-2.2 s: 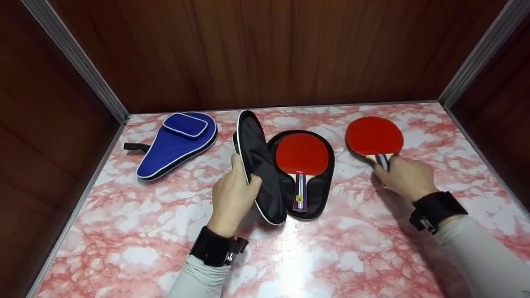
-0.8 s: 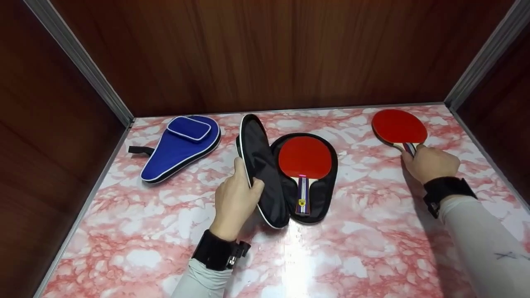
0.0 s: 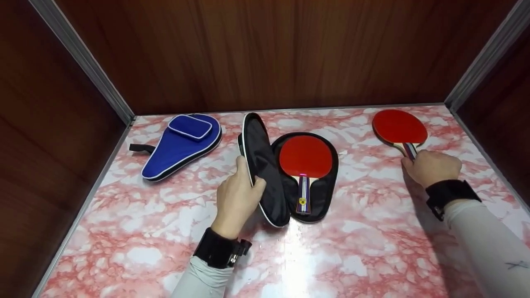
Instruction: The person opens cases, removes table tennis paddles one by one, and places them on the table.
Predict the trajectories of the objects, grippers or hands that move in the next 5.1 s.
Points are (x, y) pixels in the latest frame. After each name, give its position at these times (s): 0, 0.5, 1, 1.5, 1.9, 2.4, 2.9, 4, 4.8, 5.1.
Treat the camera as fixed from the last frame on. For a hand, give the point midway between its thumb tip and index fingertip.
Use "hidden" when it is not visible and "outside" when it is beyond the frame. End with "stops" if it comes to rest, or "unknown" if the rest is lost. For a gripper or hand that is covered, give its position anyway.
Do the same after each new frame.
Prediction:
red table tennis paddle: (306, 162) (306, 162) (306, 162) (306, 163) (305, 163) (303, 161) (303, 161) (307, 160) (311, 157) (329, 148)
right hand: (416, 165) (388, 160) (328, 194) (309, 202) (311, 199) (319, 197) (320, 197) (330, 196) (343, 194) (358, 187)

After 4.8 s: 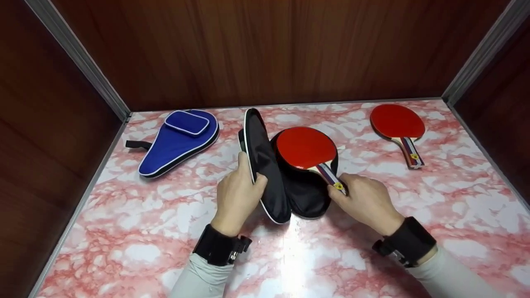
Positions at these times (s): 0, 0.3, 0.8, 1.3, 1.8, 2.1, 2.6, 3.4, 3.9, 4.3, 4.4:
red table tennis paddle: (310, 152) (328, 143) (372, 129) (401, 123) (407, 120) (407, 122) (404, 122) stops
right hand: (341, 188) (357, 182) (398, 169) (420, 161) (423, 155) (422, 153) (420, 154) (419, 155) (419, 160) stops

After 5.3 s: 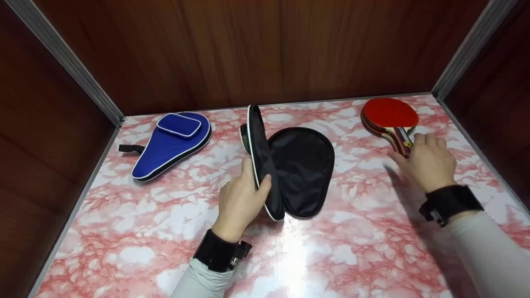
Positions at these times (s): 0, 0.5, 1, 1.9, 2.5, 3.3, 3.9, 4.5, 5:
green paddle case with black lining: (283, 166) (297, 165) (303, 162) (304, 170) (304, 171) (297, 156) (274, 140) (246, 130) (246, 130)
left hand: (266, 167) (293, 166) (311, 173) (321, 197) (310, 217) (308, 195) (291, 173) (265, 159) (260, 159)
right hand: (407, 144) (370, 155) (358, 158) (351, 161) (348, 162) (346, 164) (344, 164) (340, 166) (316, 184)

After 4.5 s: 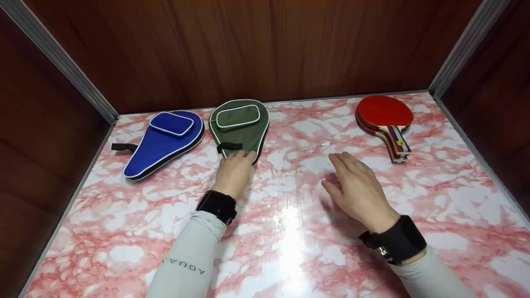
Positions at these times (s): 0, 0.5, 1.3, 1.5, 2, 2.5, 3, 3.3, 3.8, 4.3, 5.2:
blue paddle case: (166, 142) (166, 142) (166, 142) (166, 142) (169, 141) (170, 143) (170, 141) (179, 130) (242, 131) (290, 160) (301, 192)
left hand: (256, 158) (251, 158) (188, 145) (175, 148) (171, 153) (174, 153) (173, 151) (180, 147) (233, 151) (274, 177) (305, 205)
right hand: (330, 166) (305, 184) unknown

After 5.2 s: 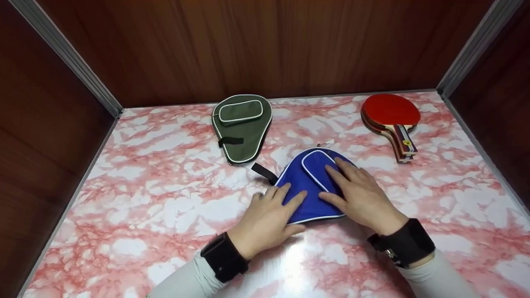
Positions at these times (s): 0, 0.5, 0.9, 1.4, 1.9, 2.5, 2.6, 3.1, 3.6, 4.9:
green paddle case with black lining: (242, 126) (242, 126) (242, 123) (222, 125) (197, 127) stops
left hand: (308, 203) (271, 144) (262, 144) (237, 146) (215, 147) (288, 170) (298, 180) (305, 202) (294, 191) (326, 199)

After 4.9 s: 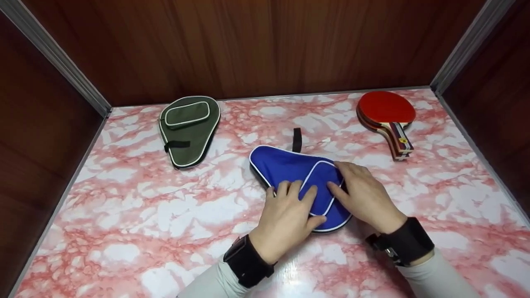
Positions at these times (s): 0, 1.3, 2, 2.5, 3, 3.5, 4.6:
blue paddle case: (304, 185) (293, 167) stops
left hand: (324, 199) (302, 176) (296, 178) (296, 178) (295, 179) (295, 179) (303, 178)
right hand: (336, 170) (333, 180) (332, 173) (338, 187) (340, 192) (338, 200) (340, 198)

